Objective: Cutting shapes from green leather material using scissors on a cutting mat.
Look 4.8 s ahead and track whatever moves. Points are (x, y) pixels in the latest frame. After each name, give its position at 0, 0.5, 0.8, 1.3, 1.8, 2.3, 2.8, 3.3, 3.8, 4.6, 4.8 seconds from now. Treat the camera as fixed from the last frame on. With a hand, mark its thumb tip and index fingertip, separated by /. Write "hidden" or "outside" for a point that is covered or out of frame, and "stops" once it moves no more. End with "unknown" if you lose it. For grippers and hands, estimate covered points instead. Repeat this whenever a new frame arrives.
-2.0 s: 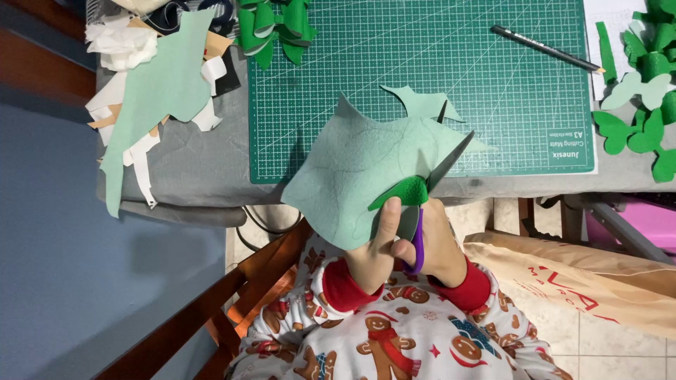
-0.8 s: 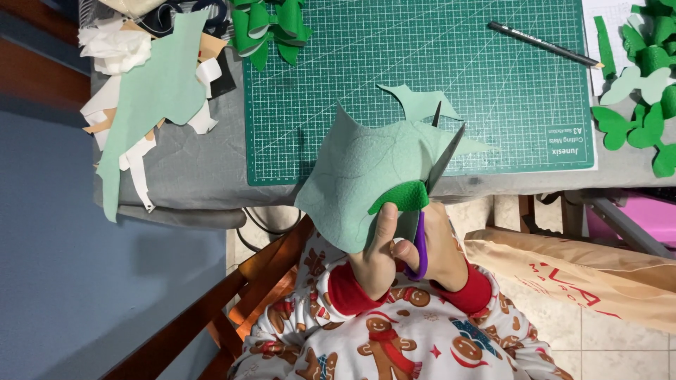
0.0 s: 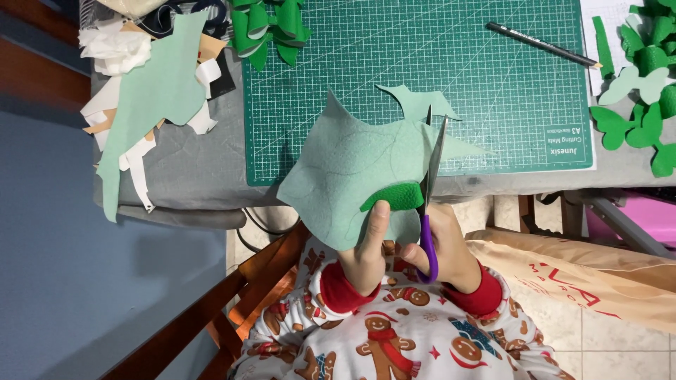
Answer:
purple-handled scissors: (426, 203) (429, 203) (436, 203) (440, 206) (443, 207) (446, 211) (449, 213) (445, 218) (516, 207) (554, 171) (539, 182)
light green leather sheet with traced shapes: (361, 171) (360, 169) (349, 160) (346, 159) (348, 162) (351, 165) (353, 166) (363, 179) (336, 170) (440, 139) (451, 143)
left hand: (400, 212)/(374, 184) (397, 208)/(373, 184) (392, 213)/(372, 183) (385, 216)/(369, 186) (385, 222)/(369, 189) (370, 221)/(360, 192) (369, 223)/(354, 187) (384, 234)/(378, 206) (355, 218)/(328, 170) (279, 169)/(376, 149) (391, 202)/(416, 163)
right hand: (400, 253)/(411, 242) (407, 255)/(408, 237) (416, 260)/(420, 243) (422, 263)/(421, 247) (429, 275)/(418, 246) (434, 276)/(425, 247) (431, 274)/(431, 253) (417, 263)/(426, 257) (472, 234)/(476, 233) (484, 159)/(514, 180) (473, 164)/(500, 183)

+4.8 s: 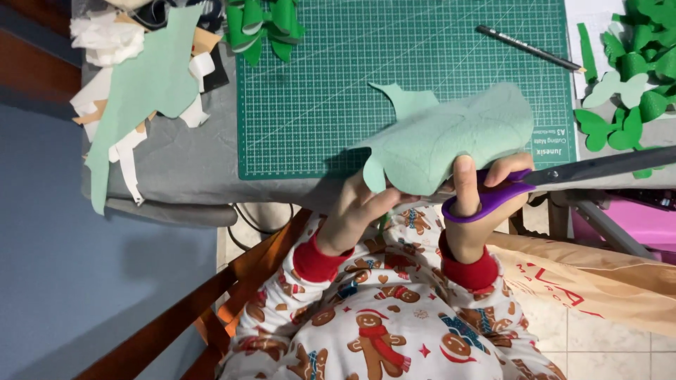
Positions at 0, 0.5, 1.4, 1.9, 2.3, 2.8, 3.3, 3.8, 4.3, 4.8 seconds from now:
purple-handled scissors: (531, 178) (532, 182) (426, 231) (414, 206) stops
light green leather sheet with traced shapes: (446, 139) (438, 156) (403, 126) (399, 125) (397, 121) (399, 119) (390, 116) (384, 116) (383, 119) (383, 113)
left hand: (386, 197)/(411, 159) (402, 220)/(388, 176) (391, 158)/(377, 158) (389, 158)/(379, 163) (389, 159)/(381, 160) (392, 171)/(383, 142) (394, 173)/(381, 141) (395, 179)/(379, 139) (369, 187)/(375, 158) (384, 171)/(373, 159)
right hand: (467, 160)/(493, 180) (474, 153)/(491, 181) (414, 288)/(417, 257) (390, 260)/(398, 224) (392, 257)/(403, 230) (389, 260)/(392, 233) (389, 260)/(390, 238) (390, 258)/(393, 239) stops

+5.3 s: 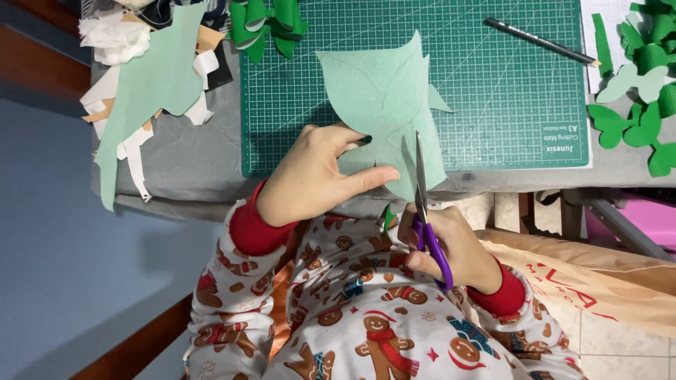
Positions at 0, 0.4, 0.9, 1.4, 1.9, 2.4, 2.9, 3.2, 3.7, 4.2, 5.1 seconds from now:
purple-handled scissors: (424, 211) (425, 209) (427, 212) (432, 212) (435, 214) (435, 213) (438, 214) (438, 213) (434, 211) (432, 211) (419, 216)
light green leather sheet with traced shapes: (388, 114) (393, 115) (399, 120) (408, 125) (413, 125) (420, 129) (425, 133) (423, 133) (417, 131) (426, 137) (417, 141)
left hand: (396, 174)/(352, 170) (392, 161)/(387, 138) (396, 178)/(396, 138) (402, 180)/(402, 148) (397, 184)/(404, 142) (399, 179)/(410, 135) (405, 185)/(410, 148) (409, 175)/(411, 143) (397, 172)/(389, 148) (403, 178)/(383, 161) (392, 178)/(393, 169)
right hand: (404, 266)/(416, 248) (405, 263)/(411, 247) (413, 270)/(424, 252) (416, 274)/(427, 248) (420, 270)/(435, 251) (426, 268)/(434, 253) (430, 271)/(442, 249) (429, 272)/(444, 250) (424, 268)/(441, 251) (418, 267)/(431, 249) (393, 250)/(412, 247)

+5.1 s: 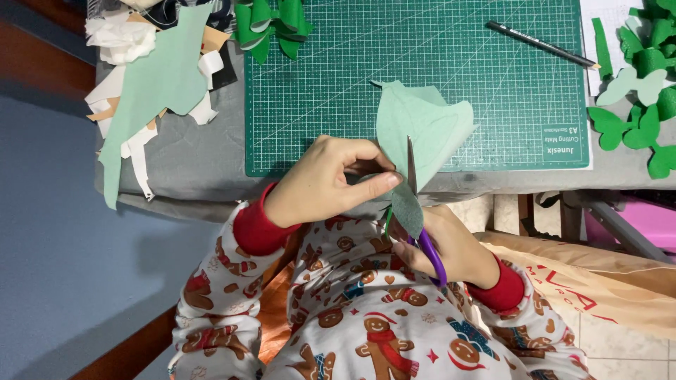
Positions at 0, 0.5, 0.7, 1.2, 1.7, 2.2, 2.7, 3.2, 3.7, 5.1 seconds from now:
purple-handled scissors: (419, 216) (417, 214) (410, 214) (408, 211) (414, 208) (414, 206) (413, 205) (414, 206) (416, 206) (424, 200)
light green leather sheet with traced shapes: (418, 141) (410, 144) (397, 150) (391, 150) (400, 148) (405, 143) (404, 142) (406, 142) (410, 144) (420, 149)
left hand: (393, 178)/(394, 169) (392, 184)/(392, 179) (392, 189)/(393, 185) (382, 163)/(386, 172) (391, 171)/(400, 181) (390, 173)/(403, 156) (391, 168)/(400, 137) (392, 174)/(399, 140) (406, 150)/(391, 121) (402, 171)/(410, 149)
right hand: (394, 250)/(412, 247) (389, 246)/(406, 252) (379, 243)/(399, 252) (388, 251)/(401, 251) (383, 245)/(397, 244) (382, 239)/(390, 245) (379, 237)/(387, 249) (378, 237)/(390, 249) (375, 237)/(382, 247) (387, 236)/(388, 247)

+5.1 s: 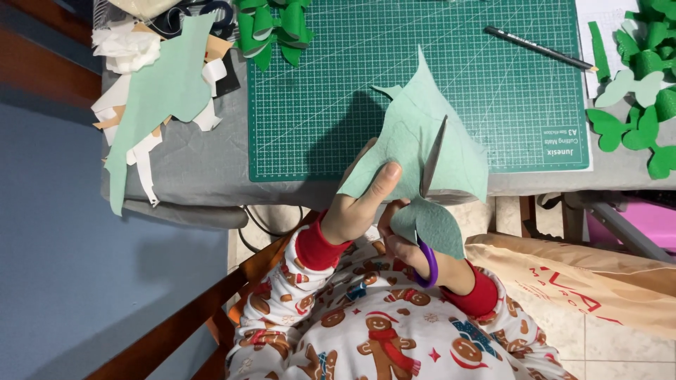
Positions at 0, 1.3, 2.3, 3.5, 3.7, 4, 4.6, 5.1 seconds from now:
light green leather sheet with traced shapes: (418, 150) (417, 160) (414, 163) (422, 161) (420, 160) (422, 164) stops
left hand: (401, 171)/(408, 150) (402, 179)/(405, 160) (389, 171)/(399, 151) (392, 173)/(407, 160) (401, 174)/(398, 143) (396, 177)/(410, 175) (400, 172)/(411, 178) (405, 168)/(404, 184)
right hand: (388, 236)/(389, 247) (392, 237)/(392, 234) (401, 247)/(393, 228) (416, 243)/(396, 235) (414, 244)/(399, 239) (419, 248)/(399, 232) (423, 233)/(399, 234) (421, 244)/(398, 229)

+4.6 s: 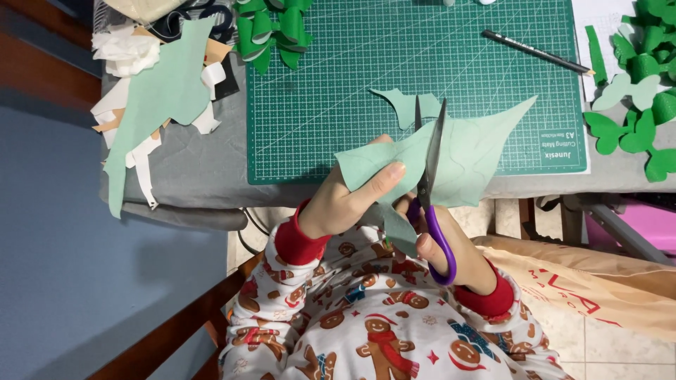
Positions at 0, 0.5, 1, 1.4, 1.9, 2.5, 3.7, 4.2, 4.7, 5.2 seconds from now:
purple-handled scissors: (425, 196) (423, 197) (426, 200) (430, 202) (430, 203) (436, 201) (441, 211) (439, 199) (413, 208) (423, 209)
light green leather sheet with traced shapes: (423, 164) (421, 165) (426, 170) (432, 174) (441, 173) (405, 169) (388, 171) (380, 155) (359, 140) (367, 123)
left hand: (398, 173)/(409, 178) (402, 168)/(401, 184) (401, 175)/(394, 192) (405, 181)/(411, 171) (399, 184)/(413, 176) (402, 180)/(399, 186) (387, 177)/(390, 181) (351, 156)/(351, 161) (394, 165)/(386, 168) (398, 173)/(382, 89)
right hand: (420, 233)/(398, 234) (419, 244)/(397, 230) (418, 248)/(408, 241) (418, 254)/(410, 241) (412, 243)/(407, 237) (424, 254)/(422, 243) (429, 265)/(445, 255) (429, 240)/(427, 239) (389, 247)/(401, 246) (413, 270)/(427, 243)

